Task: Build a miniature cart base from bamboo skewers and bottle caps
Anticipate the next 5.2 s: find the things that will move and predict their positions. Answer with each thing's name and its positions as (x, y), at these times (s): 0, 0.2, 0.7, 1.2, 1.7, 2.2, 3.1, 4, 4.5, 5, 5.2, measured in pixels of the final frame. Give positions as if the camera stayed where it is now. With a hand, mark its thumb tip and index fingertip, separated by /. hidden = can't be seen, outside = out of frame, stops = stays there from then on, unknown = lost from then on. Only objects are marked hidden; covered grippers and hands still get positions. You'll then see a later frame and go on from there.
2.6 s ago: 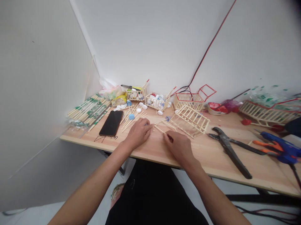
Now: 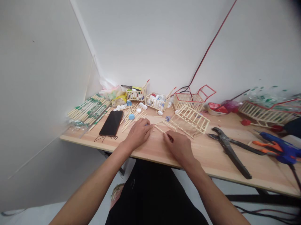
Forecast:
left hand: (150, 130)/(155, 128) (151, 129)/(155, 128) (150, 129)/(155, 127) (150, 130)/(155, 126) (149, 129)/(153, 124) (149, 129)/(152, 125) (148, 128)/(151, 122) (148, 129)/(150, 125) (148, 127)/(148, 124) stops

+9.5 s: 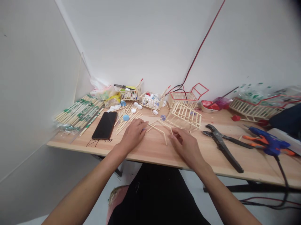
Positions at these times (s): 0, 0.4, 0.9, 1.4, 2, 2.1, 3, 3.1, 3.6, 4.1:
right hand: (172, 136)/(171, 131) (169, 134)/(170, 125) (170, 135)/(170, 131) (166, 139)/(167, 141) (167, 138)/(169, 142) (167, 138)/(169, 143) (166, 138)/(169, 142) (166, 138)/(170, 143) (166, 136)/(170, 141) (165, 131)/(169, 136)

